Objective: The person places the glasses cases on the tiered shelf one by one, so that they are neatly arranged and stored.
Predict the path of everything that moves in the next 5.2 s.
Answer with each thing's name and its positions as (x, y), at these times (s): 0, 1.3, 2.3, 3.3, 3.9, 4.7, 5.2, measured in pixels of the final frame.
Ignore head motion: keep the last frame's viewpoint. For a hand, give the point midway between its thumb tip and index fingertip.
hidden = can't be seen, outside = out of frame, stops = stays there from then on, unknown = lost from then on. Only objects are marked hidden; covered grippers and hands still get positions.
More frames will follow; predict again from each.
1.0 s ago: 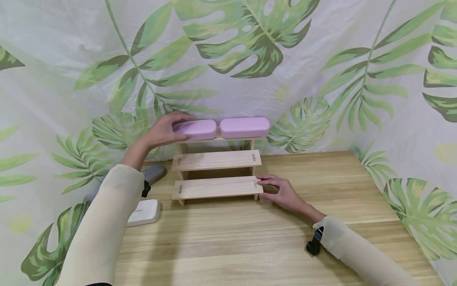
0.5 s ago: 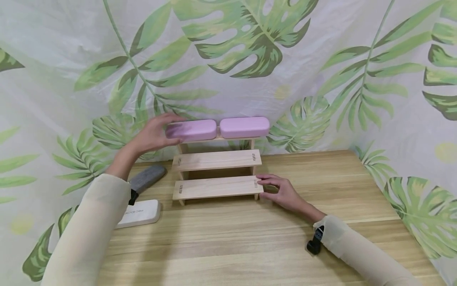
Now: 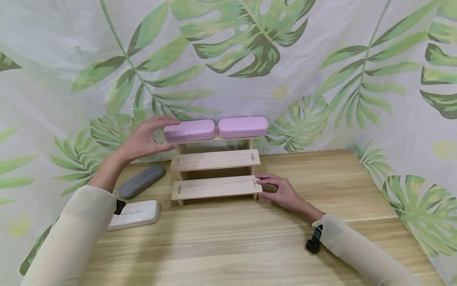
left hand: (170, 136) (146, 168) (135, 189) (131, 210) (135, 213) stops

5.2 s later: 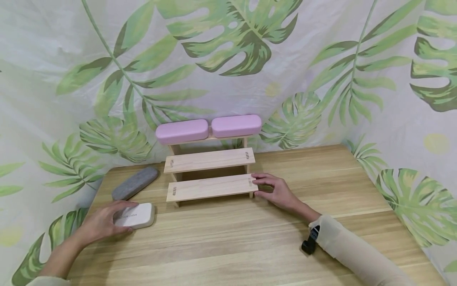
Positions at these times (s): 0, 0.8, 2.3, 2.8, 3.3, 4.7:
white glasses case: (126, 218) (129, 215) (145, 199) (154, 192) (161, 187) (187, 170)
left hand: (130, 216) (130, 214) (146, 196) (154, 189) (160, 185) (185, 169)

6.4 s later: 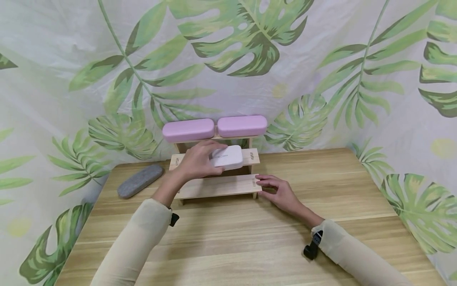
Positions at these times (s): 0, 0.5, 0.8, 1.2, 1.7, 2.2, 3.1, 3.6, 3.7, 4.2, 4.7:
white glasses case: (218, 159) (229, 158) (234, 157) (238, 156) (242, 156) stops
left hand: (217, 158) (227, 156) (231, 155) (236, 155) (240, 155) (242, 154) (242, 154) (233, 154) (230, 155) (209, 160) (186, 166)

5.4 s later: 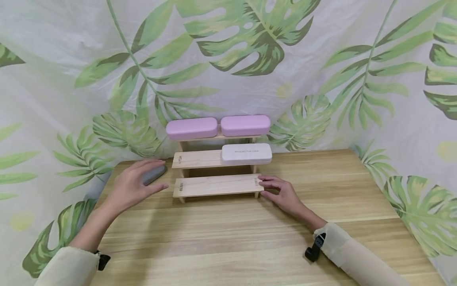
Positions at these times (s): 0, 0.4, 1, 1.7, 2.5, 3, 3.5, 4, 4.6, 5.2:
left hand: (159, 175) (147, 178) (140, 178) (135, 177) (137, 177) (140, 176) (140, 177) (144, 175) stops

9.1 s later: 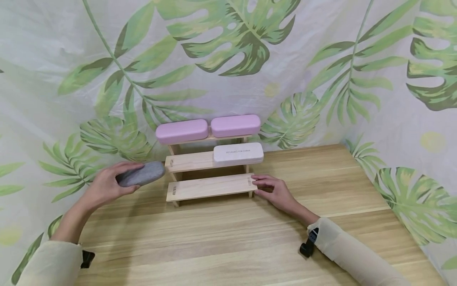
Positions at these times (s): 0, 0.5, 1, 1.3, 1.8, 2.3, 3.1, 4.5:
gray glasses case: (140, 174) (150, 171) (158, 168) (163, 166) (174, 163) (182, 162) (185, 161) (188, 161)
left hand: (135, 176) (144, 172) (152, 170) (157, 168) (167, 164) (175, 163) (178, 163) (180, 162)

